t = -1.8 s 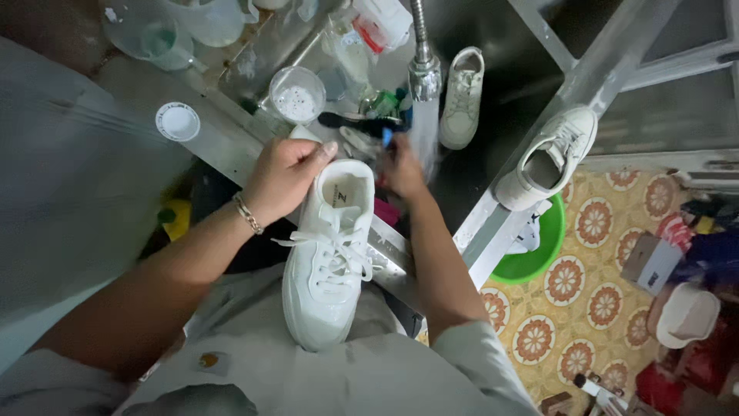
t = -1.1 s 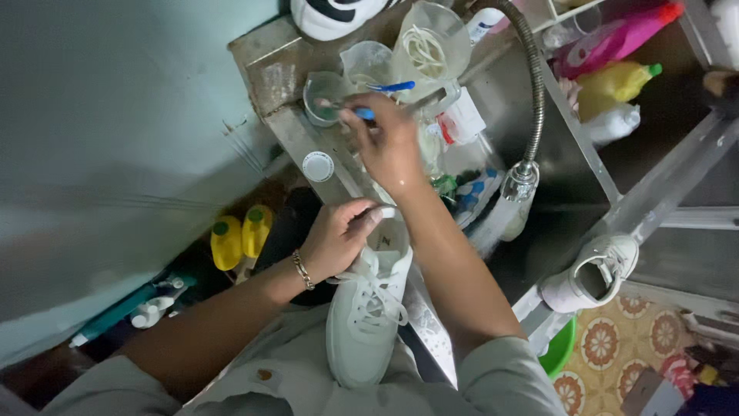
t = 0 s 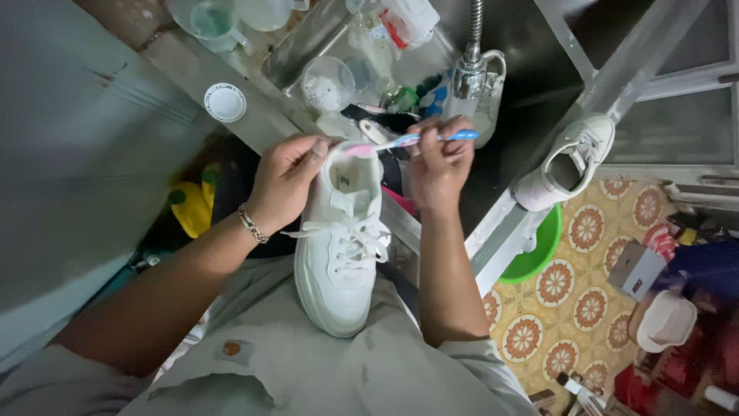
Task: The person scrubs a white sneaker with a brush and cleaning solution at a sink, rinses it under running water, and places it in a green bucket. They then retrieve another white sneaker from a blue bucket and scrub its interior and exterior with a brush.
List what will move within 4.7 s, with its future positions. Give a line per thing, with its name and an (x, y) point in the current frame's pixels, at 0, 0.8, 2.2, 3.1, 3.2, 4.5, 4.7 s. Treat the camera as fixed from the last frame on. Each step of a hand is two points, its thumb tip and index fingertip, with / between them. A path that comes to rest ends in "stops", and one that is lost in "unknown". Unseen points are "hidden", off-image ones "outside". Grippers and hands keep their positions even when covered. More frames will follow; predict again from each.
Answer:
white sneaker: (342, 240) (346, 241) (348, 231) (376, 196) stops
blue and pink toothbrush: (412, 140) (418, 157) (461, 202) (429, 223) (438, 224) (408, 224) (402, 229)
left hand: (324, 143)/(342, 145) (331, 145)/(345, 151) (341, 205)/(315, 203) (396, 211)/(376, 207) (395, 208)/(376, 204) (382, 209)/(377, 194) (384, 210)/(380, 194)
right hand: (429, 130)/(441, 138) (429, 145)/(443, 159) (468, 226)/(473, 235) (428, 239)/(429, 218) (432, 239)/(434, 217) (409, 231)/(407, 220) (414, 234)/(410, 248)

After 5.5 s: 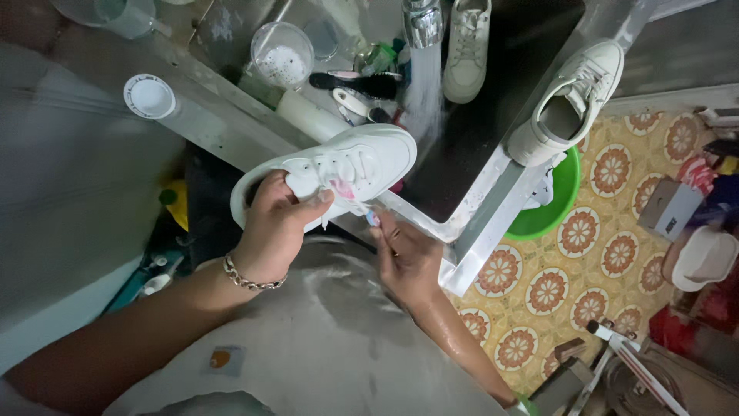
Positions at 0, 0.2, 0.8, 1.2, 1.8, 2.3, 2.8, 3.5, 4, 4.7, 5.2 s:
white sneaker: (327, 176) (326, 173) (326, 162) (324, 161) (280, 158) (282, 158) (287, 151) (304, 145) (303, 147) (301, 142) (302, 139)
blue and pink toothbrush: (371, 216) (386, 204) (365, 223) (434, 175) (373, 133) (373, 128) (374, 120) hidden hidden hidden hidden
white scrub brush with dark bristles: (358, 105) (358, 105) (358, 105) (358, 105) hidden hidden (389, 88) (354, 151) (351, 156) (335, 155) (370, 121)
left hand: (347, 184)/(342, 187) (343, 182)/(334, 182) (336, 165)/(327, 180) (336, 168)/(328, 177) (283, 164)/(275, 165) (297, 157)/(291, 169) (293, 153)/(293, 155) (238, 131)/(281, 125) (220, 124)/(298, 110) (203, 114)/(294, 96) (185, 89)/(273, 118)
right hand: (382, 216)/(383, 240) (392, 208)/(387, 214) (369, 233)/(365, 228) (427, 191)/(430, 180) (410, 113)/(411, 101) (355, 116)/(361, 117) (411, 136)/(417, 136) (347, 160)/(356, 150) (341, 162)/(349, 155) (330, 151)/(337, 140) (353, 145)/(358, 132)

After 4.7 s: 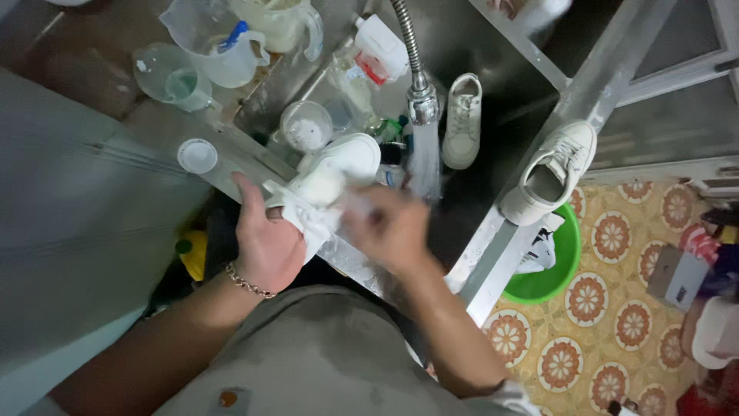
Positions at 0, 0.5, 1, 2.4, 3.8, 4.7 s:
white sneaker: (319, 194) (321, 194) (291, 211) (356, 204) (348, 198) (341, 201)
white scrub brush with dark bristles: (350, 201) (379, 179) hidden (390, 252) (378, 251) (383, 246)
left hand: (244, 169)/(316, 158) (234, 150)/(298, 175) (216, 209)/(283, 189) (312, 191)/(371, 188) (312, 173)/(375, 178) (316, 177)/(360, 187)
right hand: (342, 203)/(349, 194) (362, 199)/(367, 188) (330, 152)/(331, 150) (381, 242)/(385, 230) (378, 241)/(380, 227) (370, 247)/(375, 236)

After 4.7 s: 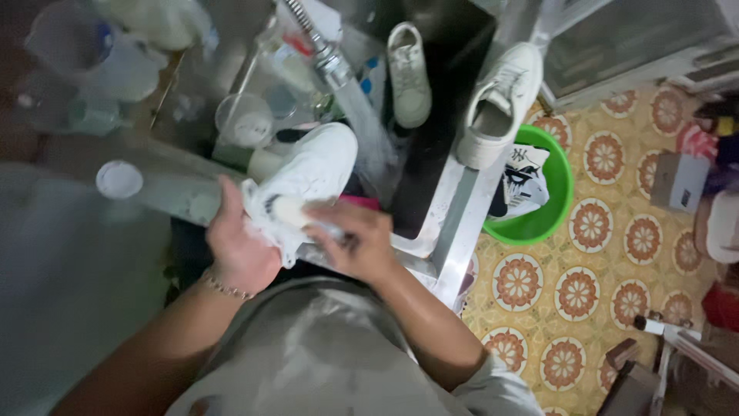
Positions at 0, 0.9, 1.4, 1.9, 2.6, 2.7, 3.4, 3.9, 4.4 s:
white sneaker: (297, 187) (304, 55) (283, 74) stops
white scrub brush with dark bristles: (314, 222) (424, 233) (425, 225) (427, 221) (383, 222) (388, 224) (377, 243) (382, 228) (386, 238)
white sneaker: (409, 75) (409, 75) (408, 80) (340, 91) (313, 220) (317, 228) (327, 219) (333, 221) (332, 196)
left hand: (233, 168)/(286, 168) (307, 20)/(308, 26) (403, 88)/(407, 47) (359, 100)/(323, 94) (313, 225)/(307, 235) (336, 227)/(332, 233) (317, 214)/(341, 210) (313, 235)/(334, 230) (304, 218)/(331, 193)
right hand: (314, 225)/(317, 214) (414, 236)/(417, 223) (417, 231)/(422, 217) (420, 226)/(423, 210) (375, 230)/(383, 213) (379, 227)/(386, 212) (366, 245)/(374, 234) (372, 231)/(383, 217) (376, 236)/(385, 224)

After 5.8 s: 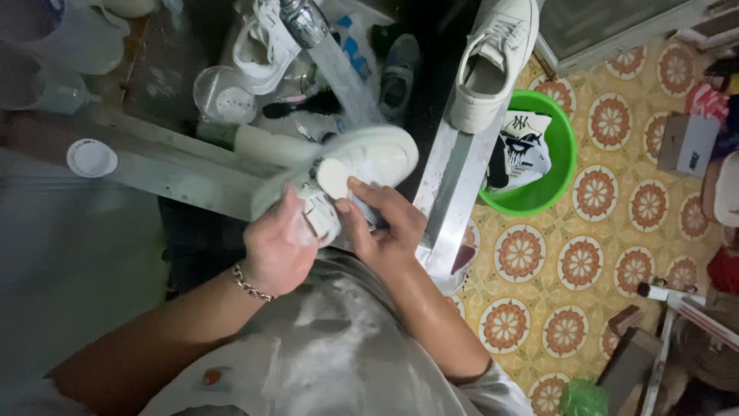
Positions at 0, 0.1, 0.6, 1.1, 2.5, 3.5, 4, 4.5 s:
white scrub brush with dark bristles: (353, 198) (361, 205) (346, 204) (360, 224) (378, 202) (354, 218) (389, 186) (345, 128)
white sneaker: (333, 185) (333, 170) (333, 175) (314, 166) (318, 179) (316, 170) (322, 176) (320, 197)
left hand: (286, 180)/(320, 164) (277, 168)/(311, 159) (264, 153)/(339, 154) (245, 152)/(289, 204) (229, 156)/(320, 153) (242, 154)/(320, 141) (255, 155)/(327, 143) (276, 160)/(347, 167)
right hand: (343, 206)/(356, 188) (346, 209)/(358, 193) (338, 212)/(348, 197) (347, 223)/(353, 206) (363, 209)/(365, 200) (338, 217)/(342, 216) (347, 190)/(356, 190) (328, 151)/(338, 160)

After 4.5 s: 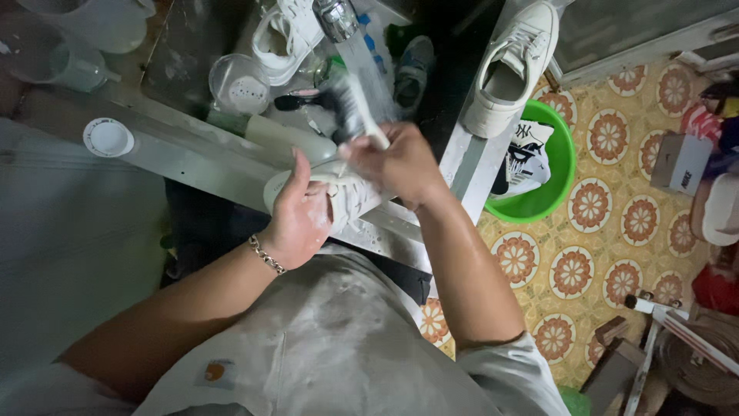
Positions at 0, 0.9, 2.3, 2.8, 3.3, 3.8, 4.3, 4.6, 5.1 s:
white scrub brush with dark bristles: (365, 125) (390, 208) (395, 191) (385, 208) (371, 204) (435, 197) (405, 202) (398, 206) (404, 187)
white sneaker: (338, 192) (341, 181) (344, 191) (344, 192) (340, 187) (345, 206) (339, 199) stops
left hand: (298, 152)/(367, 163) (315, 160)/(359, 165) (354, 223)/(363, 187) (353, 220)/(364, 186) (349, 220)/(356, 188) (347, 241)/(345, 236) (335, 228)/(329, 227) (342, 230)/(331, 237) (338, 216)/(325, 220)
right hand: (347, 146)/(355, 156) (386, 214)/(395, 194) (380, 199)/(385, 188) (377, 208)/(375, 200) (370, 204)/(373, 197) (395, 201)/(415, 196) (339, 226)/(361, 187) (344, 212)/(363, 190) (346, 201)/(354, 194)

